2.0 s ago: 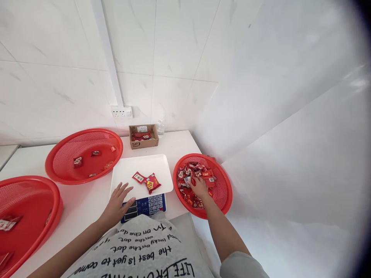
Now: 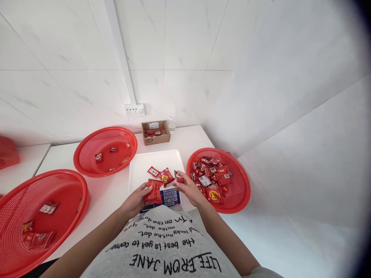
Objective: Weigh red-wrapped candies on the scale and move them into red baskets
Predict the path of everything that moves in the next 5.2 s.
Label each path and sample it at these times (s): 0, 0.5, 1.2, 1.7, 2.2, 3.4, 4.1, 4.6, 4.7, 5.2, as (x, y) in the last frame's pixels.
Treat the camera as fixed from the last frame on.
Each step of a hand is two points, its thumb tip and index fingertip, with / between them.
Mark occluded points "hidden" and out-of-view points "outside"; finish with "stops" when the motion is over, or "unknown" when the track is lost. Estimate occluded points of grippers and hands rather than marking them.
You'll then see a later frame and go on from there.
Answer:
large plain red packet: (154, 191) (152, 192) (149, 191) (147, 190) (153, 190) (149, 194) (147, 193) (145, 194) (143, 195) (139, 196)
dark red candy: (179, 178) (175, 169) stops
left hand: (155, 187)/(156, 184) (151, 187)/(153, 182) (148, 184)/(152, 181) (145, 184)/(149, 182) (152, 184)/(156, 182) (147, 186)/(151, 185) (145, 186)/(150, 184) (144, 187)/(148, 185) (142, 187)/(146, 185) (138, 189)/(143, 187)
right hand: (175, 183)/(175, 171) (202, 175)/(205, 165) (197, 173)/(209, 166) (209, 173)/(208, 169) unknown

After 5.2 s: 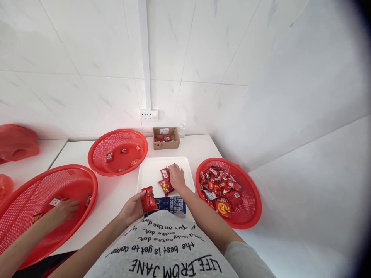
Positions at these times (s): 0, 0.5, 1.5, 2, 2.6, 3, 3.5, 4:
large plain red packet: (148, 199) (160, 201) (156, 201) (181, 204) (175, 205) (160, 201) (159, 200) (164, 199)
red wrapped candy: hidden (177, 183) (178, 181) (178, 181) (178, 181) (178, 182) (188, 181) hidden
left hand: (148, 192)/(152, 190) (161, 194)/(166, 194) (159, 196)/(160, 192) (182, 207)/(182, 205) (178, 202)/(176, 197) (163, 196)/(160, 191) (161, 194)/(160, 191) (167, 195)/(167, 192)
right hand: (171, 172)/(166, 169) (182, 182)/(178, 178) (190, 199)/(189, 193) (178, 205)/(171, 205) (181, 205)/(173, 206) (177, 189)/(179, 178) (187, 181)/(185, 178) (233, 191)/(225, 188)

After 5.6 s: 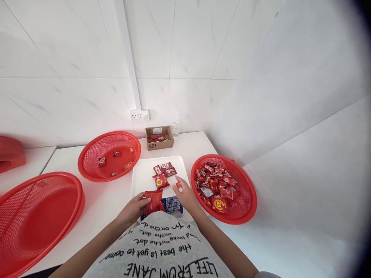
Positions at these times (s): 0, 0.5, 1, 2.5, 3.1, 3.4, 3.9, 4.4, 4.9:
red plastic basket: (110, 156) (110, 156) (110, 156) (110, 156) (97, 171) (91, 190) (18, 235) stops
red plastic basket: (38, 222) (38, 222) (38, 222) (38, 222) (10, 222) (7, 204) (60, 169) (96, 160) (109, 155)
large plain red packet: (154, 202) (187, 197) (216, 203) (213, 203) stops
small orange-red candy: (179, 185) (182, 187) hidden (167, 182) stops
left hand: (154, 198)/(153, 194) (173, 199)/(176, 189) (180, 192)/(179, 182) (100, 173)/(80, 169) (72, 181)/(53, 179) (62, 182)/(56, 177) (61, 199)/(77, 187) (96, 186)/(103, 178) (122, 175)/(126, 169)
right hand: (172, 185)/(173, 177) (185, 196)/(181, 194) (213, 201)/(215, 198) (210, 202)/(214, 200) stops

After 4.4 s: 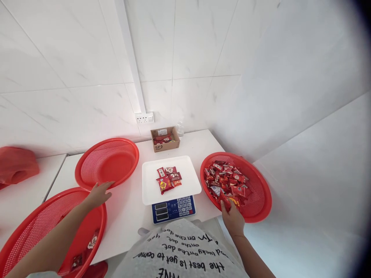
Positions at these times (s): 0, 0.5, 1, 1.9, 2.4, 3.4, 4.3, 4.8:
red plastic basket: (108, 164) (120, 159) stops
large plain red packet: (225, 202) (224, 201) (225, 202) (224, 202) (224, 202) (222, 201) (198, 197) (186, 203)
red candy packet with yellow emblem: (165, 185) (165, 185) (166, 185) (142, 160) (133, 151) stops
red candy with white rectangular label: (161, 172) (161, 172) (161, 172) (161, 172) (158, 171) (116, 169) stops
dark red candy: (176, 177) (176, 177) (176, 177) (176, 177) (176, 177) (171, 174) (125, 166) (125, 166)
left hand: (108, 191)/(114, 182) (132, 179)/(135, 172) (168, 192)/(170, 179) (151, 169)/(151, 162) (156, 172)/(160, 169) (169, 176)/(174, 172) (184, 197)/(186, 192) (184, 197)/(187, 197)
right hand: (222, 201)/(226, 198) (222, 201)/(226, 198) (222, 200)/(225, 198) (222, 201)/(224, 198) (222, 201)/(224, 197) (222, 201)/(222, 198) (198, 197)/(197, 192) (187, 199)/(184, 199)

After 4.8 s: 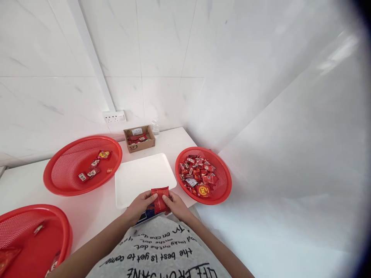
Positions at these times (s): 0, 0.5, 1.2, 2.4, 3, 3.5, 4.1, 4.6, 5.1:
large plain red packet: (161, 199) (161, 198) (140, 180) stops
orange-red snack packet: hidden hidden hidden hidden hidden (195, 165) (162, 186) (153, 195) (145, 203)
white and green packet: hidden hidden hidden hidden hidden (194, 180) (183, 183) (173, 186) (155, 175)
small red candy: hidden hidden hidden hidden hidden hidden hidden (177, 180) (168, 178)
left hand: (158, 194)/(163, 193) (160, 198)/(163, 197) (140, 185)/(139, 185) (148, 181)/(139, 175) (151, 186)/(148, 181) (158, 187)/(158, 185) (165, 184)/(166, 184) (155, 188)/(157, 188) (147, 195)/(149, 196)
right hand: (162, 195)/(159, 196) (165, 190)/(166, 200) (178, 201)/(175, 202) (189, 176)/(190, 168) (186, 177)/(185, 171) (191, 168)/(189, 170) (168, 188)/(164, 187) (177, 172)/(171, 173) (169, 170)/(164, 170)

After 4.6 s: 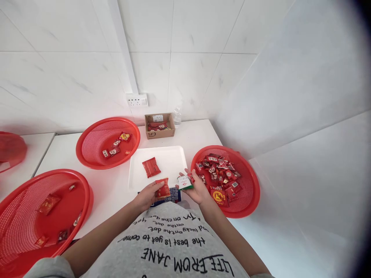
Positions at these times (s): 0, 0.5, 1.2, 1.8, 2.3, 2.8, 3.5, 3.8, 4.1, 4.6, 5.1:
orange-red snack packet: (162, 188) (153, 193) (153, 193) (156, 194) (162, 192) (163, 193) (165, 190) (158, 191) (154, 193) (155, 190) (146, 186)
white and green packet: (185, 182) (168, 167) stops
small red candy: (191, 178) (180, 173) (162, 174) stops
small orange-red candy: hidden hidden hidden hidden hidden hidden (194, 177) (167, 177) (161, 181) stops
handful of red candies: hidden hidden hidden hidden hidden (209, 183) (201, 186) (176, 184) (177, 185) (177, 189) (177, 194)
left hand: (165, 182)/(168, 182) (156, 186)/(158, 187) (156, 187)/(159, 187) (161, 188)/(162, 188) (166, 186)/(166, 186) (167, 187)/(168, 187) (172, 184)/(171, 183) (165, 183)/(163, 183) (161, 185)/(160, 186) (162, 182)/(165, 179) (150, 181)/(150, 180)
right hand: (192, 170)/(186, 169) (184, 166)/(178, 165) (174, 176)/(173, 171) (216, 178)/(221, 171) (214, 179)/(215, 172) (210, 180)/(209, 177) (198, 173)/(198, 176) (171, 172)/(172, 176) (173, 173)/(174, 176) (171, 177)/(173, 178) (172, 182)/(174, 184)

